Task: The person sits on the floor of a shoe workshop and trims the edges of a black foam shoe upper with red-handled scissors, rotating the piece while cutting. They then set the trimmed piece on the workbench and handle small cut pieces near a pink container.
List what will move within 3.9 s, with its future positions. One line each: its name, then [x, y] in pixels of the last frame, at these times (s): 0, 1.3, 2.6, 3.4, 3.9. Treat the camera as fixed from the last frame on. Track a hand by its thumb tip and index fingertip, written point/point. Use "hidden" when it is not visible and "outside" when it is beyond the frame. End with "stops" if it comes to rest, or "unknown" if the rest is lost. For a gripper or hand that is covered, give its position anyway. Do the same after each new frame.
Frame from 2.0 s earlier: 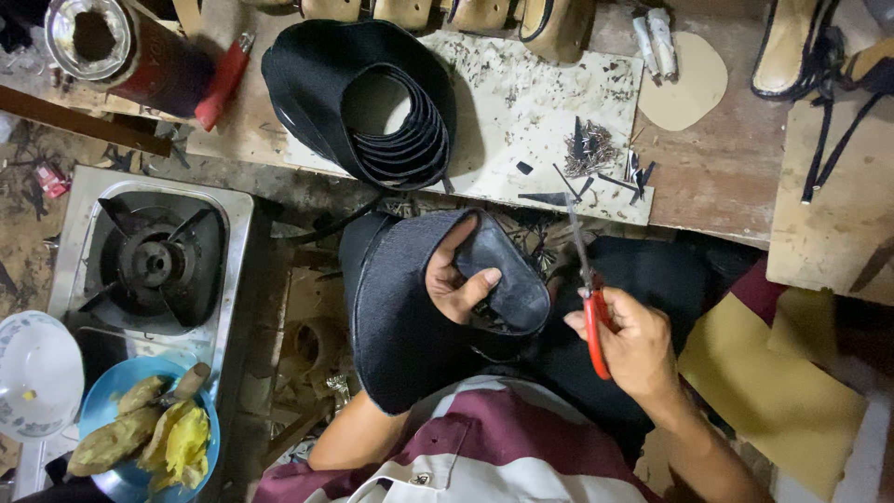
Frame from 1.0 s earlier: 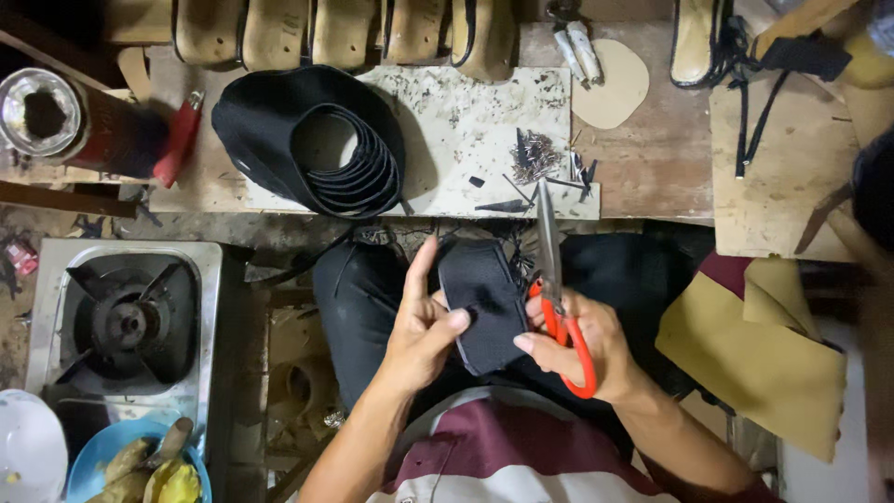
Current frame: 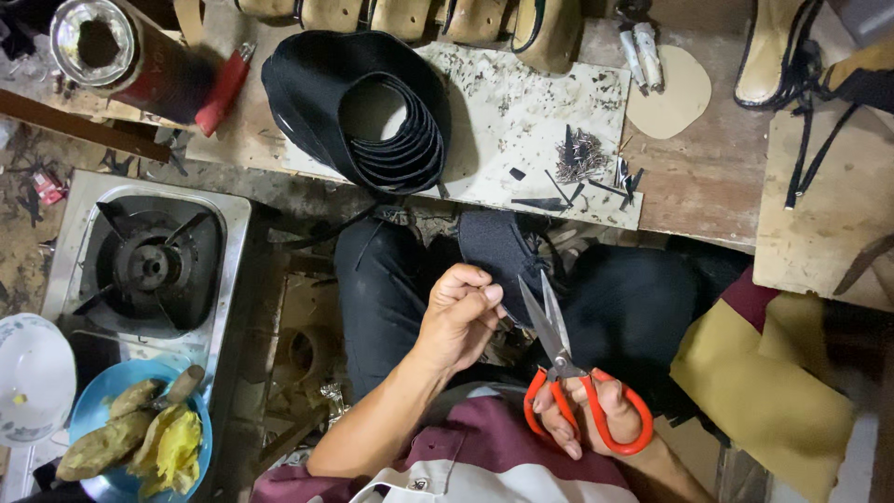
red-handled scissors: [566, 369] [565, 373] [619, 269] [626, 273] [593, 299]
single black shoe upper: [500, 263] [511, 269] [532, 307] [517, 286] [509, 295]
left hand: [490, 292]/[481, 282] [502, 288]/[489, 271] [523, 315]/[522, 288] [502, 337]/[504, 290] [530, 424]/[561, 427]
right hand: [624, 389]/[543, 405] [611, 402]/[543, 400] [576, 310]/[578, 283] [588, 301]/[584, 289] [574, 341]/[576, 326]

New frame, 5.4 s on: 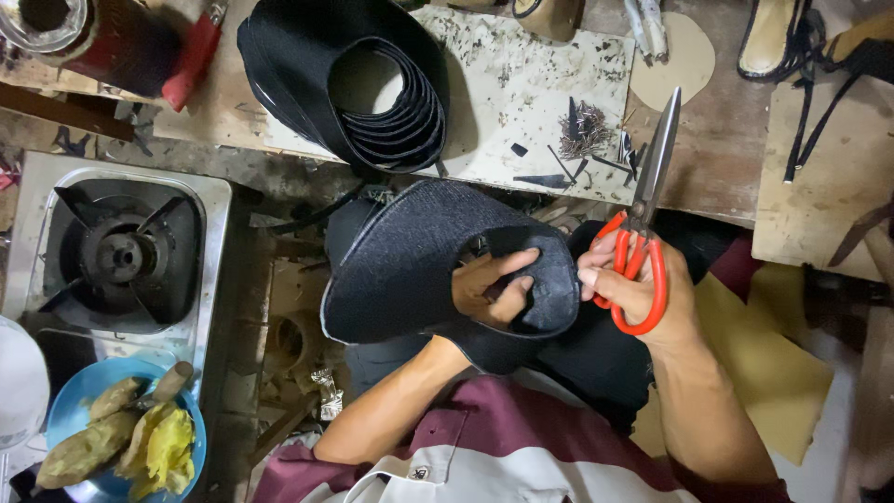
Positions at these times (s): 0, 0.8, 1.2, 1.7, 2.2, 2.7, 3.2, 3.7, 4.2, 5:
red-handled scissors: [638, 228] [639, 239] [636, 256] [609, 265] [610, 286] [560, 287] [614, 245] [616, 248] [583, 350] [566, 357]
single black shoe upper: [440, 277] [437, 270] [513, 295] [524, 297] [504, 273] [487, 269] [523, 285] [526, 291] [483, 255] [496, 261]
left hand: [523, 280]/[532, 256] [533, 332]/[542, 300] [504, 285]/[519, 273] [516, 281]/[531, 269] [510, 267]/[519, 260] [538, 300]/[541, 280] [517, 293]/[526, 260] [519, 297]/[531, 258] [474, 264]/[479, 225] [491, 282]/[498, 242]
right hand: [589, 274]/[599, 251] [587, 285]/[599, 261] [577, 299]/[592, 272] [567, 313]/[576, 282] [567, 286]/[588, 272] [570, 284]/[578, 272] [572, 291]/[584, 267] [572, 301]/[583, 273] [633, 380]/[560, 378] [626, 363]/[547, 392]

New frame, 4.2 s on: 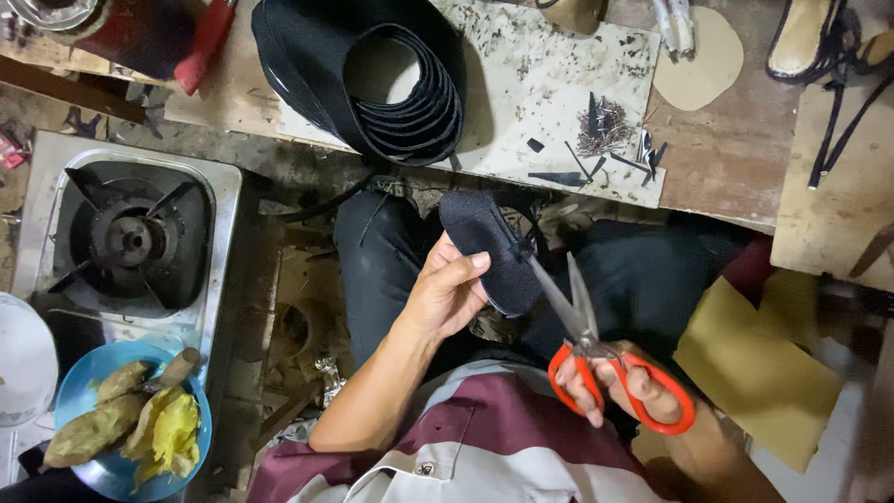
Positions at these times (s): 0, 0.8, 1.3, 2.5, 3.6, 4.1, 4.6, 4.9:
red-handled scissors: [594, 352] [576, 358] [569, 363] [727, 147] stops
single black shoe upper: [493, 251] [506, 258] [504, 255] [495, 242] [358, 52] hidden hidden hidden
nested stack of black shoe uppers: [360, 78] [360, 78] [360, 78] [360, 78] [361, 65] [386, 154] [494, 220] [514, 234]
left hand: [484, 260]/[491, 221] [500, 279]/[509, 239] [499, 282]/[504, 239] [529, 297]/[535, 279] [425, 241]/[428, 228] [408, 274]/[382, 199] [476, 295]/[475, 265] [476, 304]/[476, 273]
right hand: [641, 384]/[566, 378] [635, 366]/[552, 392] [607, 381]/[551, 392] [559, 290]/[549, 260] [426, 170]/[401, 91] [463, 249]/[474, 205] [523, 306]/[555, 267] [526, 295]/[558, 257]

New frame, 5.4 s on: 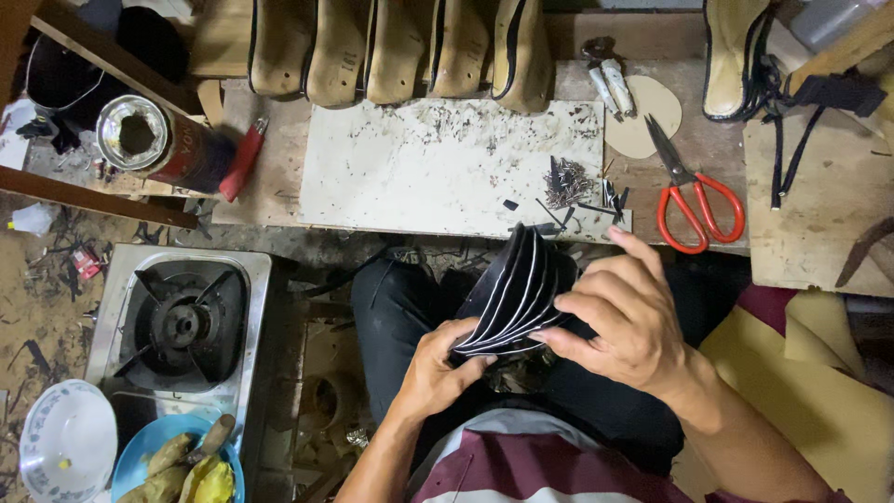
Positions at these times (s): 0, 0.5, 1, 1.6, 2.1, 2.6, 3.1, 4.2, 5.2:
nested stack of black shoe uppers: [517, 296] [520, 303] [458, 281] [596, 261] [716, 216] [704, 89] [657, 38] [661, 55] [661, 55]
left hand: [483, 361]/[489, 322] [490, 369]/[493, 328] [427, 321]/[430, 290] [426, 289]/[453, 257] [413, 291]/[410, 268] [422, 291]/[420, 270] [427, 294]/[424, 274] [424, 295]/[419, 281] [434, 305]/[428, 288]
right hand: [535, 333]/[558, 300] [539, 332]/[550, 282] [492, 420]/[500, 352] [547, 387]/[583, 328] [621, 329]/[673, 278] [620, 197]/[656, 135] [591, 126]/[625, 61] [848, 90]/outside [846, 9]/outside

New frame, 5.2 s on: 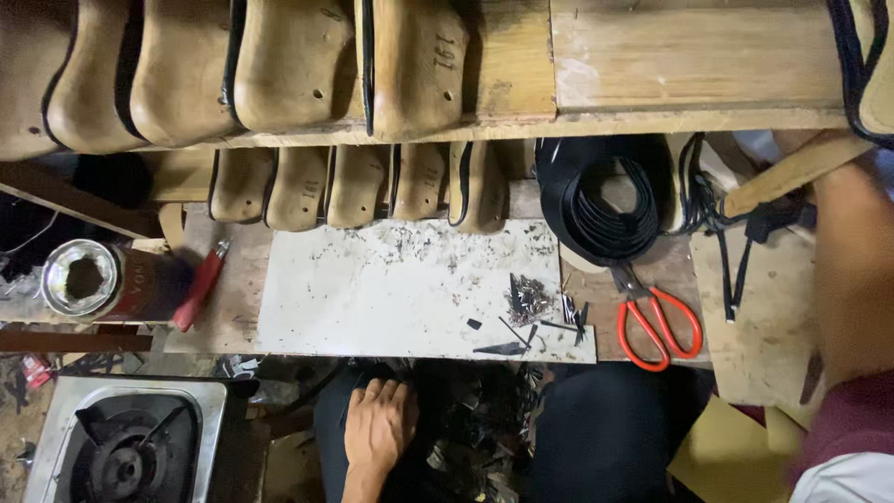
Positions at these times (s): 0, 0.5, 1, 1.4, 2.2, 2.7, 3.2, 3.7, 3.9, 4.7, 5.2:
plastic container with pink lid: hidden outside [843, 349] [817, 379] stops
left hand: [410, 405]/[403, 387] [410, 400]/[404, 387] [410, 394]/[401, 380] [411, 397]/[402, 380] [417, 389]/[407, 378] [418, 387]/[410, 378] [420, 389]/[414, 371] [419, 389]/[412, 376] [418, 387]/[411, 372] [417, 390]/[406, 381] [414, 391]/[406, 377]
right hand: [763, 117]/[778, 106] [865, 162]/outside [731, 281]/[765, 254] [712, 213]/[787, 165] [706, 206]/[770, 187] [706, 198]/[771, 188] [728, 188]/[760, 193] [720, 183]/[751, 176] [715, 194]/[758, 181] [757, 223]/[784, 190] [747, 219]/[784, 201]

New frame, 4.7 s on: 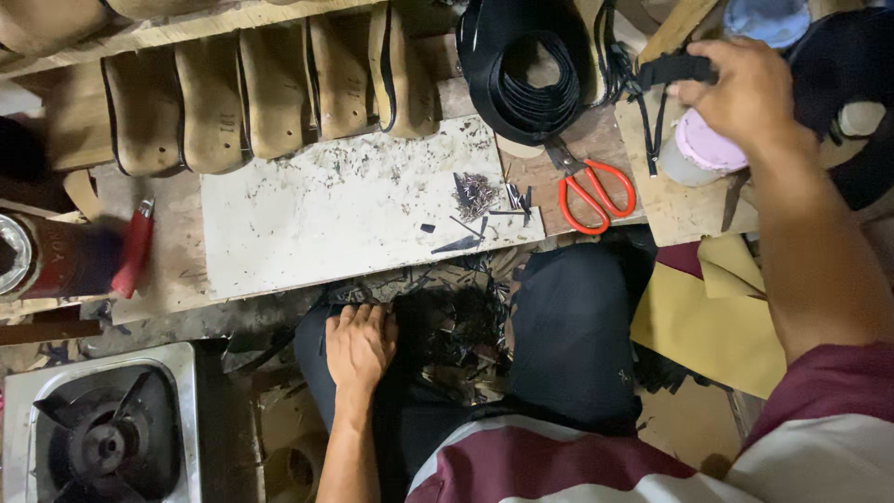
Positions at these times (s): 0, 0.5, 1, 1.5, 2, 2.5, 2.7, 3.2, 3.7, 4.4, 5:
right hand: [677, 94]/[697, 57] [668, 93]/[699, 68] [666, 93]/[690, 69] [671, 100]/[692, 74] [620, 146]/[639, 123] [628, 105]/[653, 85] [640, 100]/[650, 97] [637, 100]/[648, 100] [634, 107]/[653, 96] [679, 80]/[701, 63] [672, 90]/[697, 67]

